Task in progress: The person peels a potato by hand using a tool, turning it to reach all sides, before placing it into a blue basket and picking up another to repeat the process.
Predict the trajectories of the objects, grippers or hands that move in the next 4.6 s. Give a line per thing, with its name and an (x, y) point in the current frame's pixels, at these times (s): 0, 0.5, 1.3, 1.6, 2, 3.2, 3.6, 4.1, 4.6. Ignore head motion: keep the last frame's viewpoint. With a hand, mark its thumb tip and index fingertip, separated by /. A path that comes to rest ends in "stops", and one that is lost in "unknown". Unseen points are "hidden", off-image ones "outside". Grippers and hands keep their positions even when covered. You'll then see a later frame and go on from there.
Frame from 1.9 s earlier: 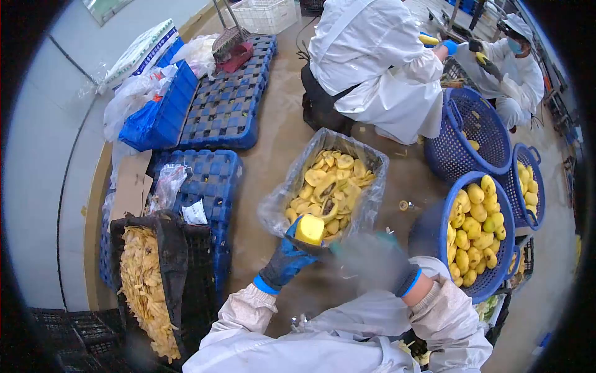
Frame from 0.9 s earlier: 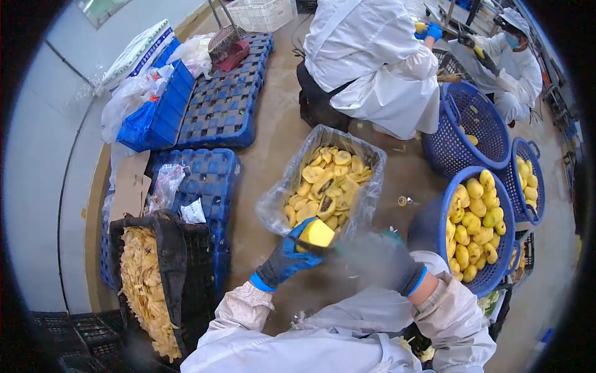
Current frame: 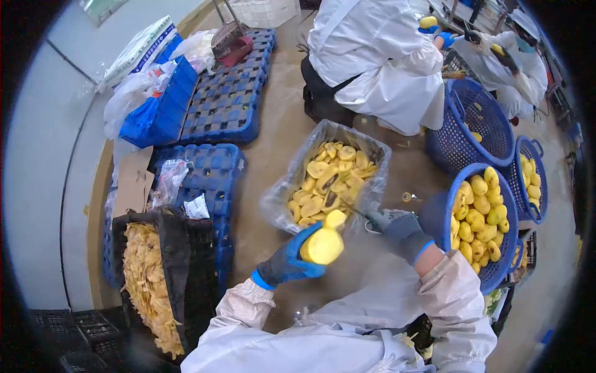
peeled yellow potato: (322, 246) (318, 232) (330, 240) (326, 239) (312, 230) (313, 229) (318, 228) (285, 226) (321, 211)
wooden-handled knife: (361, 214) (333, 246) (344, 242) (347, 236) (361, 217) (328, 238) (337, 229) (356, 222) (394, 229)
left hand: (323, 270)/(323, 226) (325, 258)/(319, 214) (335, 257)/(344, 229) (327, 253)/(335, 227) (318, 252)/(311, 208) (290, 217)/(321, 202) (310, 224)/(315, 210) (271, 211)/(295, 206) (310, 198)/(322, 192)
right hand: (378, 234)/(373, 221) (371, 258)/(356, 241) (359, 254)/(352, 241) (365, 249)/(356, 234) (367, 232)/(364, 216) (347, 258)/(340, 235) (338, 247)/(335, 220) (354, 240)/(354, 223) (367, 247)/(365, 242)

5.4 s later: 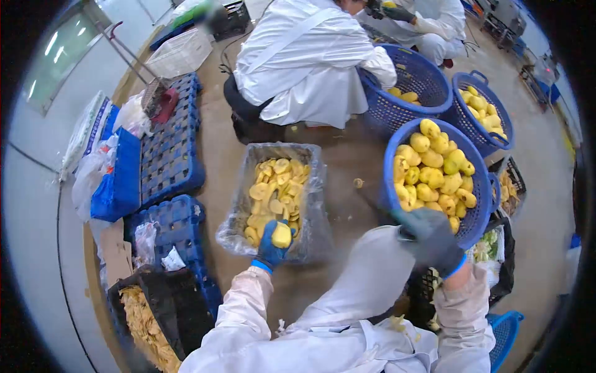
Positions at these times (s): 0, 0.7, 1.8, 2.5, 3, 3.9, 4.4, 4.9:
peeled yellow potato: (281, 235) (359, 198) (316, 228) (296, 227) (295, 230) (293, 233) (297, 229) (308, 230)
wooden-handled knife: (384, 213) (485, 256) (325, 234) (311, 239) (343, 228) (345, 227) (308, 255) (408, 237)
left hand: (271, 221)/(284, 221) (349, 187)/(358, 188) (301, 214)/(314, 209) (282, 221)/(289, 208) (280, 218)/(299, 209) (287, 223)/(286, 205) (274, 217)/(301, 205) (294, 218)/(314, 201)
right hand: (404, 237)/(400, 218) (480, 277)/(489, 261) (349, 257)/(340, 235) (335, 263)/(324, 240) (345, 237)/(344, 227) (348, 249)/(347, 226) (331, 276)/(321, 252) (411, 261)/(419, 240)

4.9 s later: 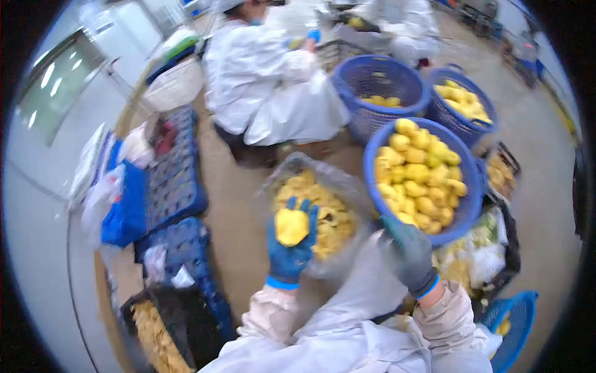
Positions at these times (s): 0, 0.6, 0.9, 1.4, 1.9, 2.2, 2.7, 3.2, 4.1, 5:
peeled yellow potato: (292, 227) (449, 237) (450, 233) (459, 231) (468, 281) (466, 290) (469, 292) (474, 293) (475, 299) (469, 299)
wooden-handled knife: (382, 222) (522, 282) (523, 274) stops
metal peeler: hidden hidden hidden hidden (475, 278) (495, 287) (485, 295) (487, 301) (481, 307) (481, 302)
left hand: (278, 217)/(294, 201) (445, 214)/(458, 219) (449, 212)/(458, 219) (459, 216)/(465, 222) (474, 287)/(480, 272) (469, 303)/(475, 285) (468, 302)/(473, 286) (476, 307)/(481, 289) (469, 312)/(479, 296) (467, 309)/(467, 298)
right hand: (388, 244)/(389, 222) (520, 287)/(520, 287) (523, 281)/(522, 281) (532, 264)/(533, 261) (492, 265)/(484, 262) (506, 283)/(502, 278) (496, 290)/(492, 284) (503, 295)/(497, 288) (502, 298)/(492, 295) (501, 292)/(495, 290)

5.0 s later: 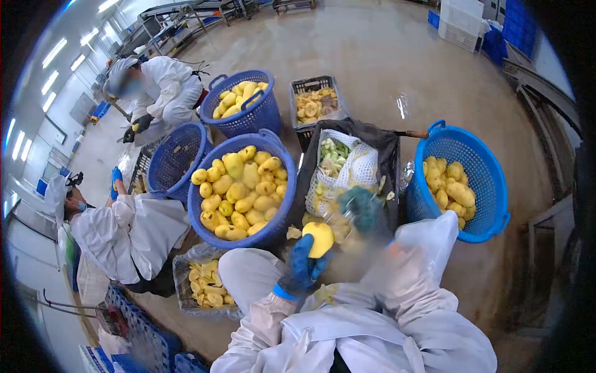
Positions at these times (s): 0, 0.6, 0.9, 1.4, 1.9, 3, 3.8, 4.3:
peeled yellow potato: (318, 239) (327, 242) (330, 244) (332, 250) (330, 249) (328, 242) stops
metal peeler: (346, 222) (334, 234) (340, 234) (339, 230) (346, 227) (337, 233) (335, 232) (353, 223)
left hand: (320, 248)/(319, 238) (310, 238)/(334, 244) (331, 254)/(335, 242) (334, 256)/(336, 246) (337, 260)/(327, 237) (331, 255)/(321, 235) (334, 254)/(322, 231) (330, 255)/(323, 236)
right hand: (356, 192)/(349, 198) (347, 210)/(340, 214) (352, 203)/(343, 207) (353, 198)/(344, 205) (353, 200)/(348, 205) (357, 203)/(346, 211) (347, 208)/(340, 211) (367, 200)/(355, 203)

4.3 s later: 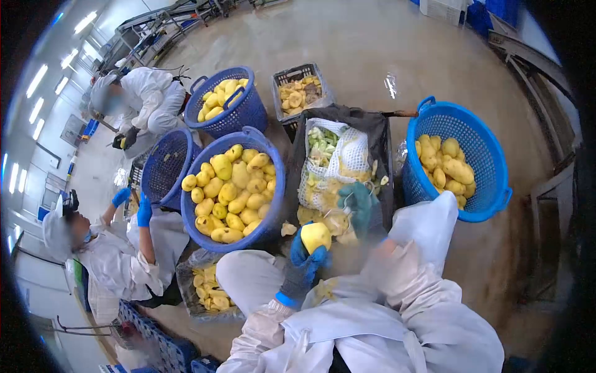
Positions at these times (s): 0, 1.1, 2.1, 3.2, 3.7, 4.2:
peeled yellow potato: (316, 237) (318, 244) (312, 253) (176, 89) hidden hidden
metal peeler: (344, 215) (346, 216) (328, 228) (364, 184) (356, 189) (357, 188)
left hand: (323, 252)/(314, 232) (321, 252)/(321, 232) (310, 250)/(319, 239) (212, 136)/(215, 132) (258, 183)/(257, 174) (237, 175)/(238, 171)
right hand: (356, 190)/(344, 194) (353, 192)/(345, 195) (336, 202)/(327, 203) (368, 154)/(365, 158) (358, 157)/(355, 166) (359, 154)/(355, 166)

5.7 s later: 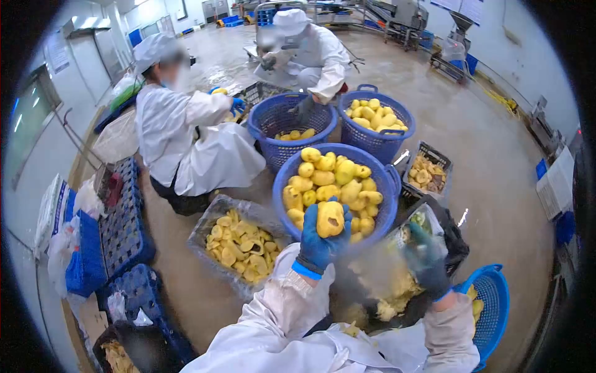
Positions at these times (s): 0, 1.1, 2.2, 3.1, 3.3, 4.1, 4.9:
wooden-handled knife: (410, 233) (241, 241) (479, 277) hidden hidden (485, 263) (485, 263)
metal peeler: hidden hidden hidden hidden (480, 246) (423, 283) (423, 292)
yellow potato with dark blemish: (330, 219) (204, 250) (357, 239) (380, 254) (377, 251) (388, 287) (400, 297)
left hand: (313, 207)/(332, 201) (189, 247)/(199, 239) (352, 225)/(369, 227) (379, 245)/(384, 247) (375, 240)/(381, 244) (391, 296)/(393, 277) (400, 311)/(408, 284)
right hand: (411, 255)/(413, 230) (257, 252)/(246, 241) (471, 282)/(477, 276) (476, 254)/(476, 256) (485, 241)/(482, 239) (431, 275)/(422, 271) (440, 282)/(429, 280)

